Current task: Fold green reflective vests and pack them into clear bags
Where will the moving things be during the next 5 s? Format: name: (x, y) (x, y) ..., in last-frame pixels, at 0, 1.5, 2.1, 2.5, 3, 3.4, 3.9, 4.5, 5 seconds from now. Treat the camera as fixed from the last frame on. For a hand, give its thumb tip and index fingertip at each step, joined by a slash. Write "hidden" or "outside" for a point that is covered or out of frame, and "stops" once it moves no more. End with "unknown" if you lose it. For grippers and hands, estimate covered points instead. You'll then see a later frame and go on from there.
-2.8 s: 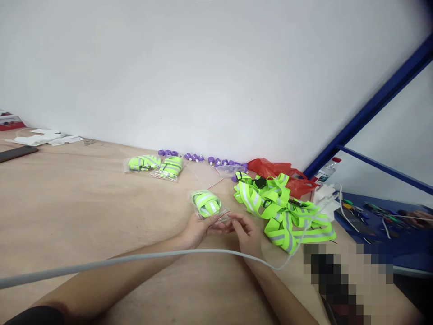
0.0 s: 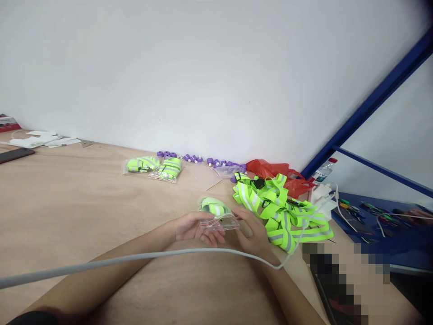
clear zip bag with folded green vest: (216, 212) (229, 213) (229, 219) (230, 223) (229, 222) (229, 223) (228, 225) (228, 234) (229, 234)
left hand: (215, 216)/(222, 234) (217, 207)/(214, 203) (215, 202)/(213, 207) (217, 201)/(215, 206) (217, 198)/(215, 200) (220, 202)/(216, 202) (222, 206)/(218, 211) (233, 223)/(229, 226) (237, 229)/(237, 228)
right hand: (235, 222)/(230, 211) (250, 219)/(246, 218) (259, 215)/(252, 220) (259, 213)/(253, 217) (258, 213)/(255, 215) (256, 214)/(253, 215) (253, 217)/(251, 220) (240, 225)/(237, 223) (239, 227)/(237, 228)

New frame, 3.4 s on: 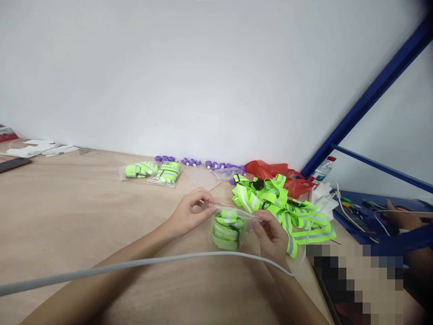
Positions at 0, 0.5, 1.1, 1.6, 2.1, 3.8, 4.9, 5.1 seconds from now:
clear zip bag with folded green vest: (228, 228) (227, 231) (227, 240) (228, 241) (212, 227) (168, 276) (187, 215) (186, 213)
left hand: (218, 207)/(214, 207) (221, 212)/(217, 216) (231, 229)/(228, 232) (236, 235)/(236, 233) (215, 207)/(213, 211) (190, 227)/(188, 225) (193, 245)/(197, 236) (192, 237)/(198, 230)
right hand: (255, 218)/(252, 219) (252, 221)/(250, 225) (239, 230)/(236, 228) (238, 232)/(236, 234) (223, 239)/(230, 211) (221, 228)/(220, 235) (210, 197)/(209, 192) (210, 197)/(209, 186)

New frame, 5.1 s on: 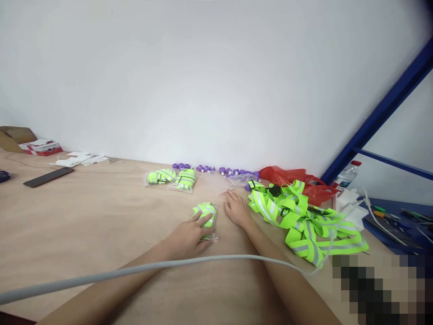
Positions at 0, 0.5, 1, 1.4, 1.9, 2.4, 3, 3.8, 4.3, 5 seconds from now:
clear zip bag with folded green vest: (205, 218) (205, 201) (206, 180) stops
empty clear zip bag: (216, 185) (215, 192) (227, 215) (217, 241) (213, 245) (215, 240) (215, 240) (206, 234) (202, 229) (198, 167)
green reflective strap vest with black buckles: (279, 204) (279, 204) (279, 204) (279, 204) (279, 204) (279, 204) (281, 209) (309, 128) (299, 228) (257, 250)
left hand: (213, 241)/(217, 234) (215, 217)/(217, 212) (209, 188)/(215, 178) (219, 222)/(222, 211) (223, 240)/(229, 226) (217, 200)/(216, 190) (214, 197)/(215, 190) (224, 241)/(226, 219) (211, 257)/(212, 235) (190, 166)/(193, 159)
right hand: (226, 203)/(225, 192) (230, 219)/(224, 203) (240, 257)/(228, 238) (235, 276)/(219, 261) (238, 274)/(223, 265) (254, 242)/(243, 235) (272, 193)/(269, 186) (422, 50)/(362, 71) (335, 170)/(321, 167) (278, 216)/(277, 217)

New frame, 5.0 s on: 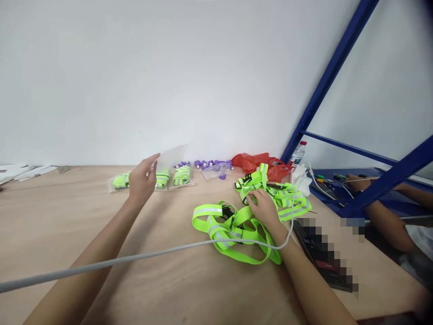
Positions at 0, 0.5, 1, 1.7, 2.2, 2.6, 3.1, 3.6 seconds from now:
empty clear zip bag: (168, 162) (164, 183) stops
green reflective strap vest with black buckles: (233, 230) (234, 232) (232, 239) (224, 230) (226, 231) (231, 227) (230, 228) (227, 230)
left hand: (156, 162)/(160, 154) (201, 212)/(206, 197) (206, 231)/(208, 223) (177, 202)/(183, 192) (193, 233)/(203, 217) (195, 223)/(206, 215) (192, 223)/(198, 211) (183, 223)/(193, 214)
right hand: (248, 197)/(247, 197) (242, 202)/(240, 197) (240, 201)/(240, 204) (255, 193)/(259, 189) (249, 194)/(248, 194) (278, 193)/(273, 184) (275, 191)/(273, 193) (269, 190)/(271, 197)

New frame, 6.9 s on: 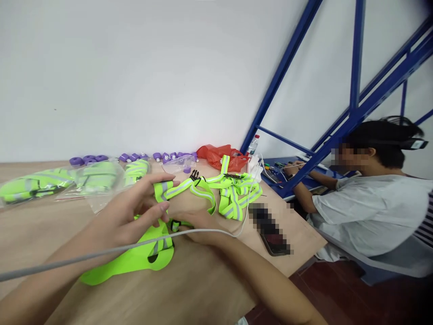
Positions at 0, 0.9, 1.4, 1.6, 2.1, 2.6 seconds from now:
green reflective strap vest with black buckles: (154, 230) (170, 216) (162, 218) (151, 209) (149, 213) (172, 214)
left hand: (169, 202)/(175, 178) (165, 236)/(167, 231) (146, 214)/(137, 223) (126, 181)/(118, 195) (106, 163)/(112, 166) (141, 208)/(156, 180)
right hand: (179, 225)/(166, 220) (202, 200)/(201, 196) (195, 204)/(194, 202) (193, 209)/(191, 212) (189, 222)/(186, 228) unknown

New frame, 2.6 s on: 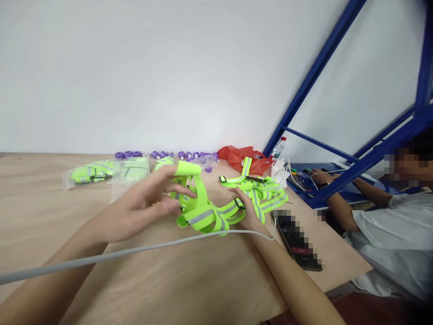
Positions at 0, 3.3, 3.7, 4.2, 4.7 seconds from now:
green reflective strap vest with black buckles: (203, 205) (197, 221) (197, 221) (192, 208) (150, 226)
left hand: (179, 196)/(190, 174) (176, 205)/(170, 203) (178, 195)/(175, 190) (156, 158)/(142, 147) (135, 152)/(122, 141)

